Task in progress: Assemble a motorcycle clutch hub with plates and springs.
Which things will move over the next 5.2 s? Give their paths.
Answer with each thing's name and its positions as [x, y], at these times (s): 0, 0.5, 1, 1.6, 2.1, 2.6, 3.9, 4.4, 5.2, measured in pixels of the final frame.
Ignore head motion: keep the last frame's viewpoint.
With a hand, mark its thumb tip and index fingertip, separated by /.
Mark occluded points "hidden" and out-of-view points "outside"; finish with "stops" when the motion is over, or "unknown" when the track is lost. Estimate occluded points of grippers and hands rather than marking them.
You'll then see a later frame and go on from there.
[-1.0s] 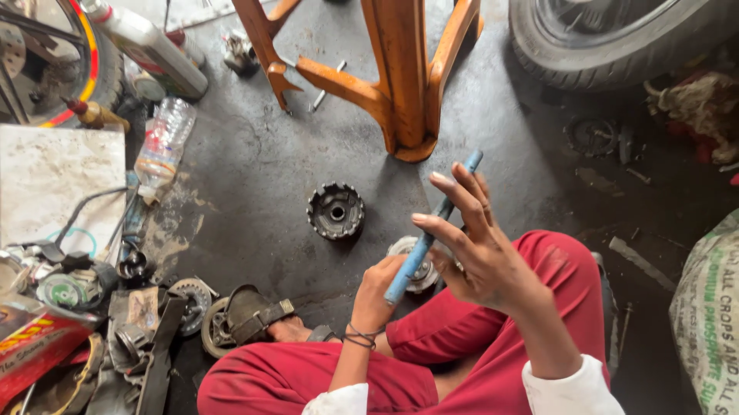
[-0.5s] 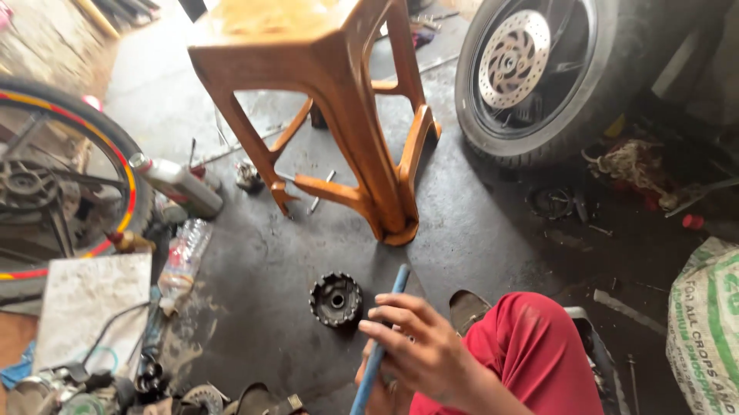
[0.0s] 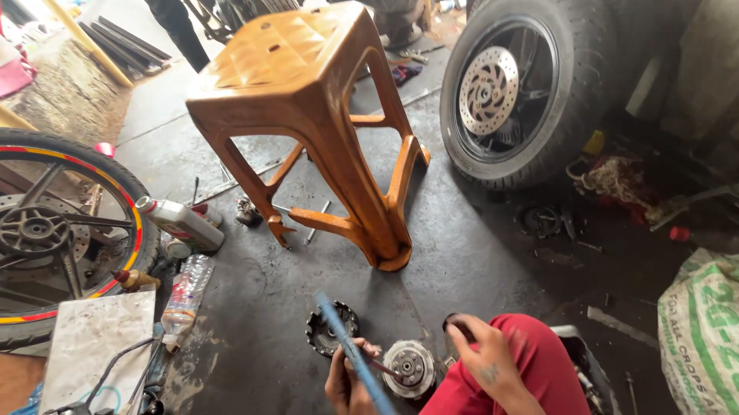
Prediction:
blue T-handle socket wrench: [357, 357] [357, 365] [351, 360] [356, 355] [355, 343] [351, 343] outside [368, 366] [370, 379]
left hand: [351, 358]/[361, 344] [365, 359]/[363, 358] [348, 380]/[366, 359] [339, 403]/[337, 368] [332, 344]/[330, 314] [334, 330]/[303, 323] [304, 287]/[313, 276] [315, 330]/[323, 318] [373, 382]/[355, 371]
right hand: [449, 330]/[448, 322] [427, 336]/[427, 331] [398, 328]/[379, 314] [369, 367]/[340, 337] [370, 338]/[352, 328] [354, 346]/[334, 328] [386, 393]/[370, 397] [360, 387]/[366, 370] [366, 381]/[372, 365]

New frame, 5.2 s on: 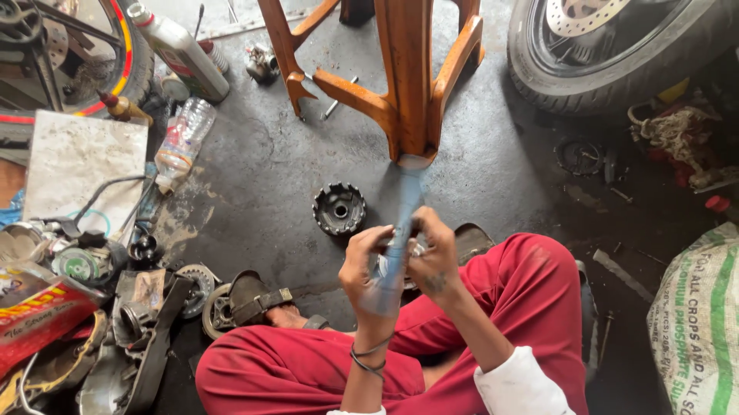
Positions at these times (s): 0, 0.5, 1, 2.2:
blue T-handle socket wrench: [398, 242] [376, 240] [379, 242] [414, 225]
left hand: [407, 244]/[389, 230] [390, 246]/[383, 226] [382, 246]/[371, 237] [420, 289]/[381, 247]
right hand: [389, 244]/[399, 231] [386, 252]/[388, 236] [383, 260]/[375, 241] [399, 245]/[403, 231]

